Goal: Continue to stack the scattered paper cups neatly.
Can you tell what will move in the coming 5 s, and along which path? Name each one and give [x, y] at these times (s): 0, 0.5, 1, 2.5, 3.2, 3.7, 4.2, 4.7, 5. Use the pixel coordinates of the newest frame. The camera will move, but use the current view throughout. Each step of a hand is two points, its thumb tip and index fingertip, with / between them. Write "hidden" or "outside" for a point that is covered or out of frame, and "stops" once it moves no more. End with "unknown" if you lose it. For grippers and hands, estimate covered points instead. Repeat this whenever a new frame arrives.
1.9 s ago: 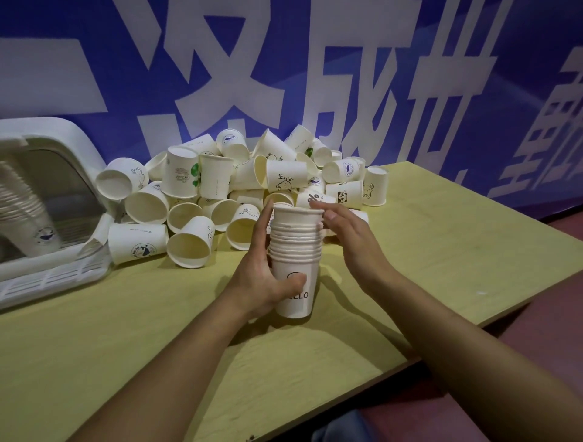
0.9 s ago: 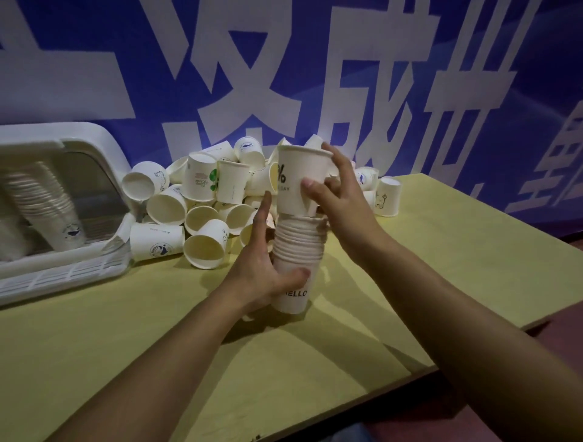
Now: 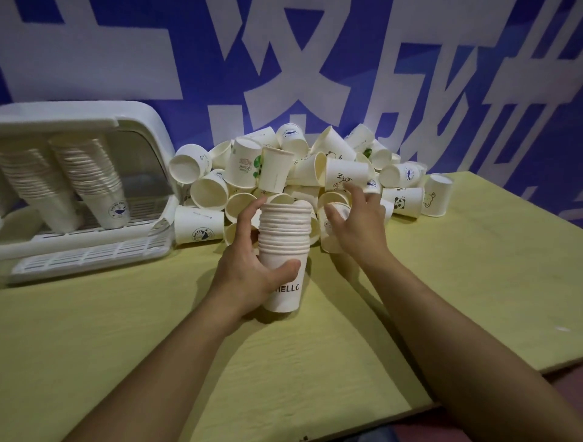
stack of paper cups with HELLO print: [284, 258] [309, 277] [273, 251] [194, 249] [196, 248] [184, 248] [179, 246] [184, 247] [192, 246]
paper cup with round logo: [334, 228] [350, 193] hidden hidden hidden hidden hidden hidden hidden
paper cup with line drawing: [235, 235] [235, 235] [235, 235] [235, 235] [247, 152] hidden hidden hidden hidden
paper cup with green clover: [243, 163] [243, 163] [243, 163] [243, 163] [243, 163] [243, 163] [240, 165] [234, 168] [214, 154]
left hand: [298, 264]/[270, 197] [322, 284]/[299, 208] [286, 259]/[256, 192] [223, 253]/[173, 188] [223, 269]/[178, 186] [219, 265]/[164, 183] [214, 255]/[145, 175] [220, 260]/[157, 178] [224, 265]/[162, 174]
right hand: [328, 206]/[344, 186] [355, 188]/[375, 170] [314, 197]/[308, 181] [276, 229]/[246, 198] [242, 153]/[275, 113] [196, 190]/[192, 179] [233, 158]/[243, 125] [231, 173]/[241, 145] [216, 154]/[231, 119]

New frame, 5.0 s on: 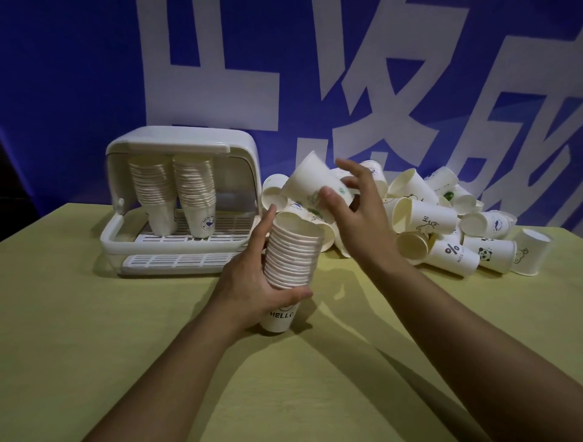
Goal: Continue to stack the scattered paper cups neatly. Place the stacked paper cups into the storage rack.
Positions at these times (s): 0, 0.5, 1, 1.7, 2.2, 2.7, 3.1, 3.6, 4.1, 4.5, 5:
stack of paper cups with HELLO print: [290, 272] [274, 270] [261, 268] [263, 266] [263, 266] [269, 274] [270, 273] [264, 275] [204, 186] [228, 201] [235, 193]
left hand: [315, 295]/[274, 202] [300, 276]/[256, 205] [287, 258]/[234, 204] [286, 261]/[238, 202] [284, 260]/[237, 203] [298, 276]/[241, 196] [293, 276]/[248, 211] [277, 279]/[226, 209] [227, 197]/[182, 174] [246, 212]/[212, 194] [255, 199]/[226, 192]
right hand: [324, 188]/[340, 158] [291, 234]/[285, 203] [293, 230]/[297, 200] [276, 207]/[287, 182] [266, 207]/[290, 177] [280, 200]/[282, 166] [279, 241]/[283, 198] [270, 253]/[280, 198] [261, 140]/[264, 105] [242, 132]/[240, 119] [241, 140]/[241, 131]

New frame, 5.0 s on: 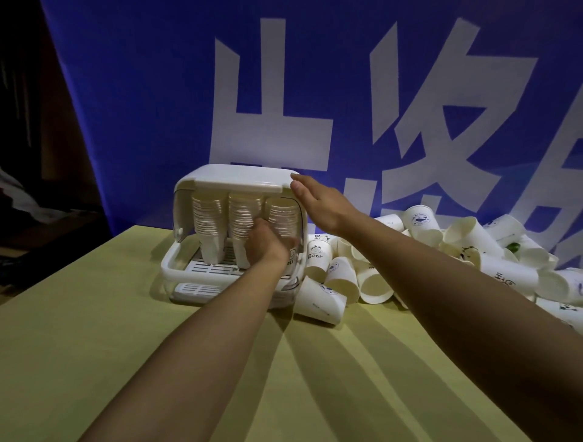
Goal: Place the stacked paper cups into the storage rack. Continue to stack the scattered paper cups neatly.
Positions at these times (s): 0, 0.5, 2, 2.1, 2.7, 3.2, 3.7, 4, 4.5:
paper cup stack with blue whale logo base: [320, 302] [320, 302] [328, 290] [318, 308] [310, 308] [370, 339] [444, 313] [448, 334] [455, 337]
white paper cup: [394, 270] [394, 270] [394, 270] [394, 270] [372, 244] [415, 331] hidden hidden hidden
paper cup with Hi dinosaur drawing: [507, 275] [507, 275] [507, 275] [507, 275] [507, 275] [507, 275] [517, 268] [524, 264] hidden
left hand: [300, 236]/[273, 227] [296, 233]/[268, 226] [326, 312]/[309, 284] [334, 318]/[315, 285] [334, 323]/[312, 283] [398, 365]/[368, 284] [489, 333]/[456, 274] [487, 360]/[462, 291] [500, 368]/[473, 290]
right hand: [294, 183]/[293, 173] [292, 190]/[291, 180] [323, 315]/[342, 264] [316, 338]/[322, 290] [359, 255]/[376, 216] [386, 321]/[403, 277] [487, 285]/[483, 246] [504, 279]/[532, 235] [532, 321]/[502, 306]

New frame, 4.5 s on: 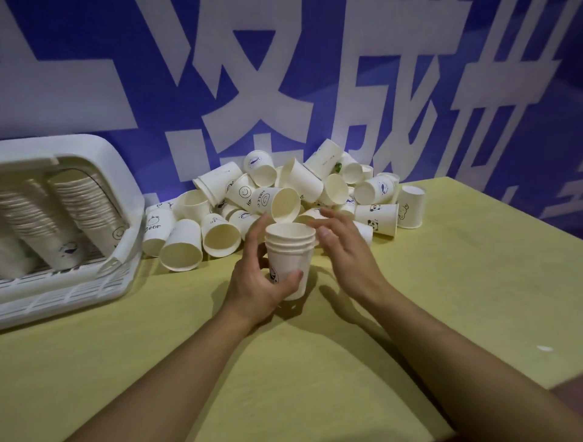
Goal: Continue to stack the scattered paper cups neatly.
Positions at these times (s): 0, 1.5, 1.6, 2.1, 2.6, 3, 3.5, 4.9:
paper cup stack with blue whale logo base: [290, 261] [361, 258] [355, 255] [340, 238] [361, 252] [357, 248] [351, 244] [348, 240]
paper cup with Hi dinosaur drawing: [410, 206] [364, 205] [359, 206] hidden hidden hidden hidden hidden
paper cup with panda print: [376, 219] hidden hidden [386, 231] [393, 204] hidden hidden hidden
paper cup with blue whale logo: [374, 190] [374, 190] [374, 190] [374, 190] [374, 190] [374, 190] [394, 219] hidden
left hand: [303, 275]/[272, 215] [380, 255]/[337, 194] [377, 251]/[337, 195] [361, 236]/[327, 199] [382, 257]/[352, 201] [377, 253]/[353, 204] [372, 246]/[344, 202] [369, 242]/[336, 196]
right hand: [319, 226]/[308, 221] [376, 207]/[380, 173] [375, 208]/[370, 189] [390, 247]/[394, 216] [404, 190]/[402, 175] [390, 188]/[384, 172] [389, 199]/[408, 200] [377, 188]/[395, 167]

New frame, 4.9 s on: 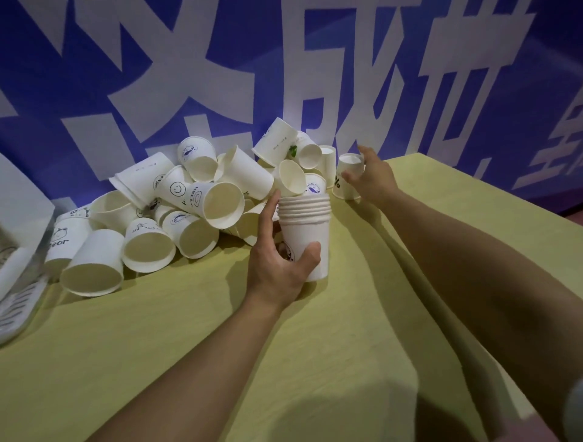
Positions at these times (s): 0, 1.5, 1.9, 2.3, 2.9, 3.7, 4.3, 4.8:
paper cup stack with blue whale logo base: [305, 238] [299, 228] [300, 228] [316, 239] [307, 232] [312, 230] [325, 246] [260, 246]
paper cup with HELLO smiley: [325, 165] [325, 165] [333, 162] [329, 130] hidden hidden hidden hidden
paper cup with green leaf print: [304, 151] [304, 151] [304, 151] [304, 151] [304, 151] [434, 157] [328, 174] hidden
left hand: [320, 245]/[279, 189] [311, 239]/[266, 187] [312, 236]/[267, 187] [327, 249]/[288, 190] [324, 247]/[281, 187] [321, 245]/[283, 188] [337, 260]/[302, 192] [280, 264]/[221, 193]
right hand: [340, 172]/[359, 146] [326, 166]/[330, 137] [325, 156]/[347, 129] [348, 147]/[378, 110] [346, 184]/[330, 171] [426, 163]/[434, 152] [329, 181]/[341, 131] [319, 172]/[327, 156]

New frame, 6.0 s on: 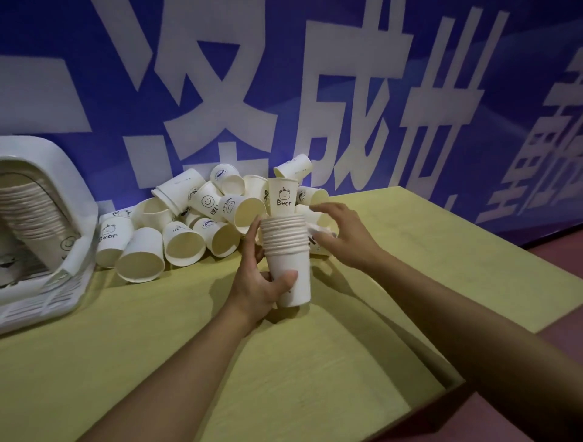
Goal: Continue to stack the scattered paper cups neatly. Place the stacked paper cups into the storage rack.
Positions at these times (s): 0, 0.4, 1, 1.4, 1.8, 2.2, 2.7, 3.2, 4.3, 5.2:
paper cup stack with blue whale logo base: [287, 261] [289, 261] [295, 268] [283, 255] [285, 256] [288, 257] [297, 263] [278, 265] outside outside
paper cup with percent sign: [320, 241] [321, 246] [288, 204] hidden hidden hidden hidden hidden hidden hidden
paper cup with blue whale logo: [312, 218] [312, 218] [312, 218] [312, 218] [312, 218] [318, 212] [338, 193] [307, 207] hidden hidden
left hand: [300, 273]/[261, 214] [300, 276]/[262, 215] [307, 281]/[269, 216] [295, 269]/[254, 216] [298, 271]/[260, 216] [302, 274]/[265, 215] [307, 282]/[276, 219] [286, 294]/[258, 212] outside outside
right hand: [311, 229]/[311, 203] [312, 258]/[310, 224] [294, 210]/[299, 188] [307, 219]/[320, 192] [316, 227]/[330, 190] [325, 230]/[324, 200] [334, 193]/[345, 161] [293, 194]/[278, 162] outside outside

